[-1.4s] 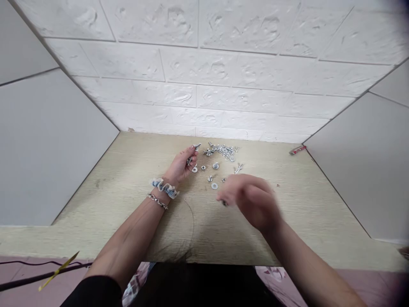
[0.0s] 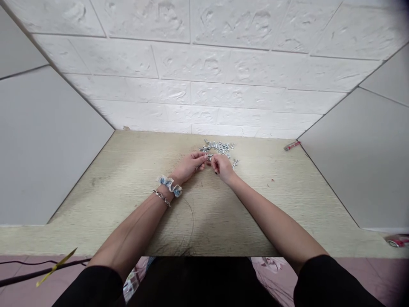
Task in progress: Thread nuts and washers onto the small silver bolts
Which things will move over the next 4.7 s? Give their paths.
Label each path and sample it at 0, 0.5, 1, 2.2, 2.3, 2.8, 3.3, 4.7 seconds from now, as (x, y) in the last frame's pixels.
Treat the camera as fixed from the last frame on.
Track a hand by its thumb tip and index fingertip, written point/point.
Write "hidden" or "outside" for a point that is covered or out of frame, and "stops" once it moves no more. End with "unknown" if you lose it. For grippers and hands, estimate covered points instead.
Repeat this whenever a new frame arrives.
small silver nut: (216, 171) hidden hidden (211, 157) stops
left hand: (211, 157)/(211, 158) (213, 159)/(214, 158) (213, 158)/(213, 161) (208, 152)/(203, 165) (209, 154)/(204, 164) (210, 156)/(207, 161) (212, 156)/(211, 160) (210, 156)/(211, 158)
right hand: (213, 153)/(214, 169) (211, 152)/(207, 162) (209, 155)/(209, 163) (208, 159)/(207, 156) (208, 160)/(206, 157) (208, 162)/(207, 154) (210, 156)/(213, 157) (209, 158)/(206, 156)

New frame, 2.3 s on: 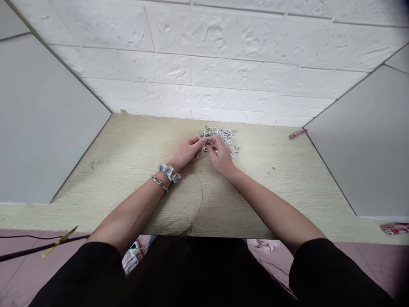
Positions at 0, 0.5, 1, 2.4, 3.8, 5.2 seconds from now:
left hand: (208, 138)/(203, 150) (209, 142)/(206, 147) (212, 141)/(210, 146) (210, 141)/(211, 143) (209, 140)/(210, 144) (210, 141)/(207, 149)
right hand: (207, 146)/(205, 142) (207, 147)/(206, 140) (209, 141)/(212, 142) (208, 143)/(206, 142) (209, 144)/(206, 141) (205, 142)/(216, 149)

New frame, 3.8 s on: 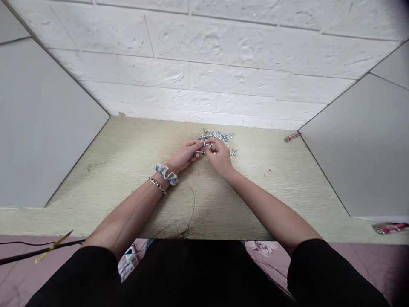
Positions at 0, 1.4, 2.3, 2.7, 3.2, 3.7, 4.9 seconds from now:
right hand: (207, 147)/(205, 143) (203, 144)/(214, 152) (212, 143)/(209, 150) (207, 142)/(205, 151) (206, 148)/(204, 146) (205, 143)/(207, 150) (203, 144)/(205, 146)

